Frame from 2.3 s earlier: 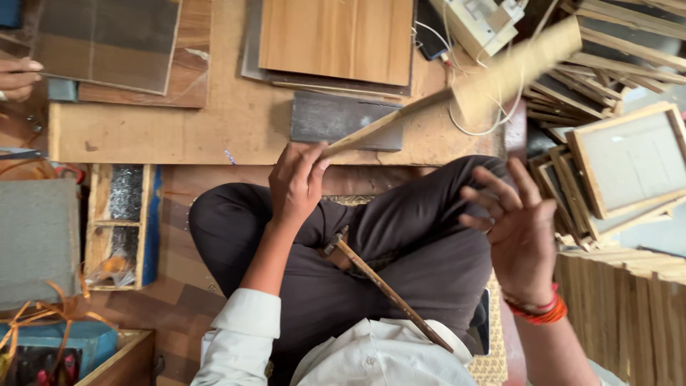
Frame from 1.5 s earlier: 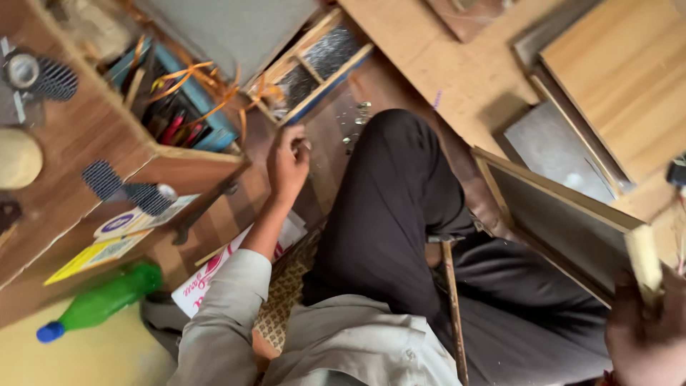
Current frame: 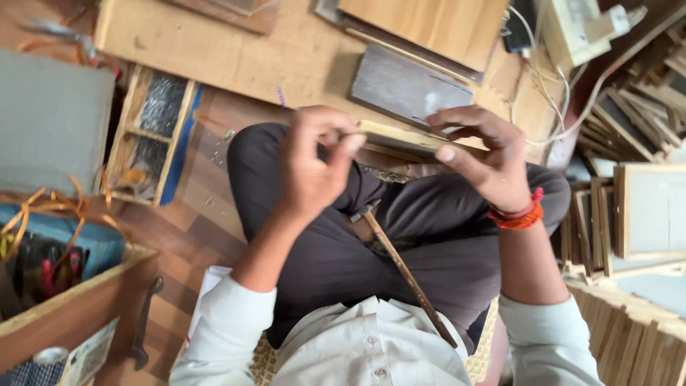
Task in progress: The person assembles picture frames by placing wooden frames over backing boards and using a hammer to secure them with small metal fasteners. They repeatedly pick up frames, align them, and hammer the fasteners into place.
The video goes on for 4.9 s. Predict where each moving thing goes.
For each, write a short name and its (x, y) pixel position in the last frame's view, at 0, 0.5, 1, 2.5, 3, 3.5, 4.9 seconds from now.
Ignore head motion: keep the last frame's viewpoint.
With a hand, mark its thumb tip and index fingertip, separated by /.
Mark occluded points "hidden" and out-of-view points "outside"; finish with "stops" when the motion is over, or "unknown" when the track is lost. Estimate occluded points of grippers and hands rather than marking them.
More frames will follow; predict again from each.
wooden frame with backing board: (413, 142) (491, 150) (461, 136) (467, 106) (434, 30) (417, 37) (457, 57)
wooden-handled hammer: (405, 270) (405, 270) (405, 270) (405, 270) (405, 270) (405, 270) (393, 254)
left hand: (356, 137)/(340, 128) (416, 153)/(424, 132) (413, 123)/(419, 118) (160, 122)/(164, 115) (167, 116)/(165, 112) (162, 114)/(165, 107) (323, 86)/(323, 78)
right hand: (440, 149)/(442, 120) (454, 128)/(456, 129) (449, 118)/(452, 115) (496, 114)/(498, 90) (434, 108)/(436, 94) (411, 122)/(426, 90) (395, 274)/(391, 233)

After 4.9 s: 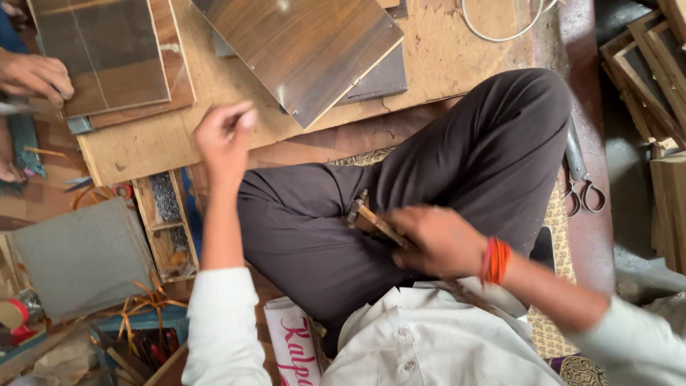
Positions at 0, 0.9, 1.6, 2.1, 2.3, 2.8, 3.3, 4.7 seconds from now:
wooden frame with backing board: (300, 45) (300, 45) (300, 45) (300, 45) (300, 45) (300, 45) (300, 45) (277, 16)
wooden-handled hammer: (394, 236) (417, 105) (408, 112) (408, 85) (395, 88) (401, 91) (397, 85) (421, 247)
left hand: (251, 115)/(248, 107) (347, 69)/(343, 68) (332, 47)/(325, 47) (356, 64)/(347, 63) (356, 66)/(347, 66) (342, 71)/(339, 37) (342, 72)/(340, 35) (293, 109)/(285, 108)
right hand: (402, 256)/(382, 218) (434, 167)/(437, 130) (427, 170)/(427, 134) (440, 161)/(436, 123) (436, 157)/(429, 123) (437, 160)/(426, 128) (440, 160)/(431, 129) (395, 134)/(387, 98)

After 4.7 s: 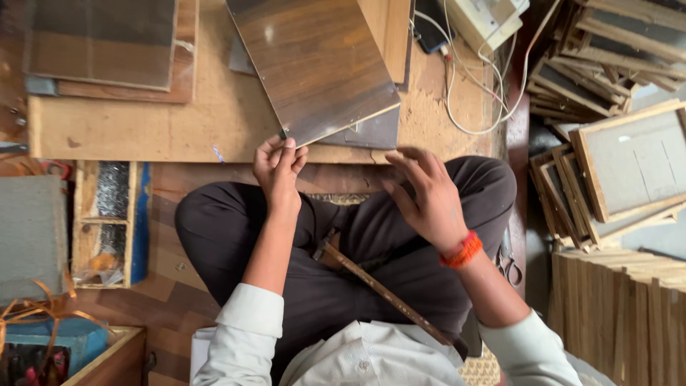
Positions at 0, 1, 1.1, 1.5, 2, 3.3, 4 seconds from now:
wooden frame with backing board: (313, 62) (339, 100) (333, 107) (341, 109) outside (635, 160) (635, 160)
empty wooden frame: hidden hidden hidden hidden hidden (558, 182) (379, 178)
left hand: (291, 140)/(282, 137) (232, 165)/(223, 157) (230, 165)/(220, 152) (254, 154)/(253, 146) (238, 155)/(235, 154) (290, 154)/(292, 137) (280, 154)/(295, 140)
right hand: (388, 186)/(389, 155) (382, 187)/(389, 163) (373, 185)/(386, 160) (360, 193)/(361, 171) (634, 249)/outside (498, 260)/(492, 231) (527, 138)/(527, 116)

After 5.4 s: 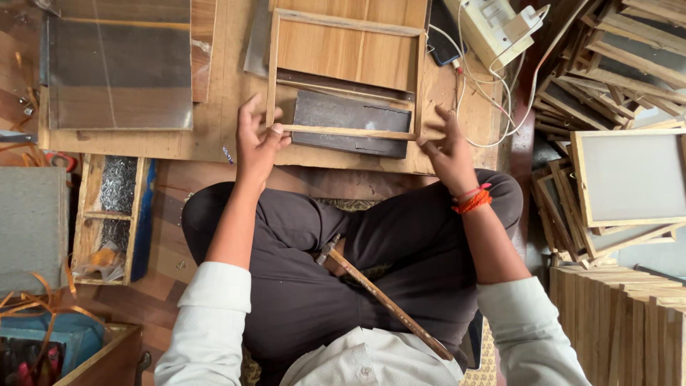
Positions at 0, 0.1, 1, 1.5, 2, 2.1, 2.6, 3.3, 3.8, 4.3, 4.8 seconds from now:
backing board with printed lettering: hidden hidden outside outside outside outside (99, 126) (335, 78) (327, 70) (325, 70) (320, 72)
left hand: (280, 124)/(262, 97) (282, 120)/(266, 97) (43, 257)/outside outside/(8, 292) outside/(2, 297) outside (72, 165)/(68, 157) (271, 144)/(263, 120) (255, 129)/(249, 111) (245, 128)/(236, 107) (118, 203)/(117, 193)
right hand: (421, 137)/(436, 107) (417, 140)/(427, 113) (421, 119)/(426, 97) (422, 120)/(426, 100) (417, 124)/(424, 100) (416, 122)/(424, 100) (457, 109)/(422, 100) (405, 143)/(408, 116) (395, 138)/(397, 124) (394, 137)/(393, 129) (393, 136)/(396, 131)

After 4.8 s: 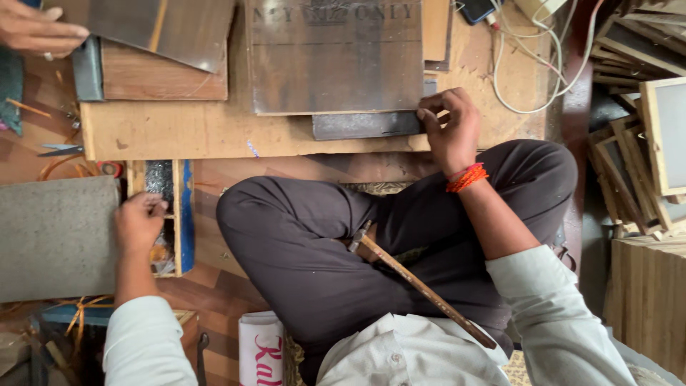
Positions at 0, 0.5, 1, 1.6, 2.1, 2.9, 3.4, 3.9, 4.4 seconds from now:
wooden-handled hammer: (420, 285) (420, 285) (399, 270) (452, 148) (447, 147) (441, 153) (415, 146) (391, 144) (366, 175)
backing board with printed lettering: (336, 51) (335, 50) (338, 59) (338, 59) (338, 59) (338, 59) (389, 58) (354, 80) (354, 80)
left hand: (162, 201)/(160, 192) (166, 193)/(160, 191) (363, 106)/(361, 104) (402, 112)/(397, 108) (384, 104)/(401, 73) (343, 107)/(341, 85) (322, 119)/(316, 107) (170, 164)/(169, 160) (166, 195)/(162, 195)
right hand: (421, 112)/(424, 106) (421, 111)/(425, 106) (425, 305)/(406, 259) (467, 210)/(473, 176) (465, 213)/(471, 183) (454, 218)/(452, 176) (425, 207)/(430, 167) (408, 201)/(404, 166) (407, 210)/(382, 191)

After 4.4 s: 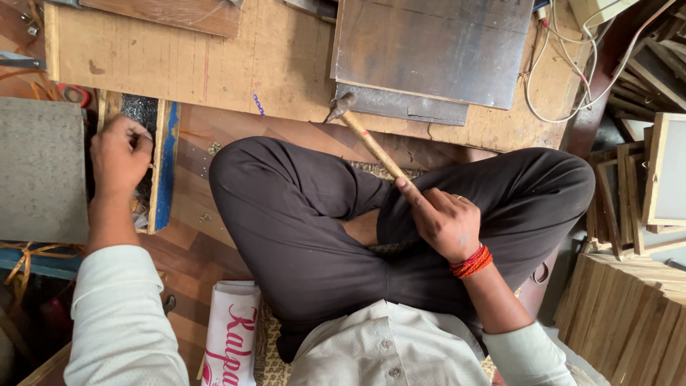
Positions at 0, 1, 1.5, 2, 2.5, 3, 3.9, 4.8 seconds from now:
wooden-handled hammer: (381, 155) (405, 123) (393, 130) (420, 135) (506, 134) (526, 128) (446, 146) (476, 154)
left hand: (144, 136)/(140, 136) (356, 80)/(352, 75) (336, 68)/(342, 57) (334, 71)/(340, 52) (171, 89)/(170, 83) (146, 144)/(146, 135) (408, 78)/(405, 74) (385, 77)/(409, 44)
right hand: (419, 200)/(400, 176) (422, 191)/(427, 162) (416, 189)/(421, 166) (423, 192)/(431, 172) (491, 202)/(513, 167) (521, 194)/(543, 156) (455, 209)/(467, 178) (466, 211)/(478, 192)

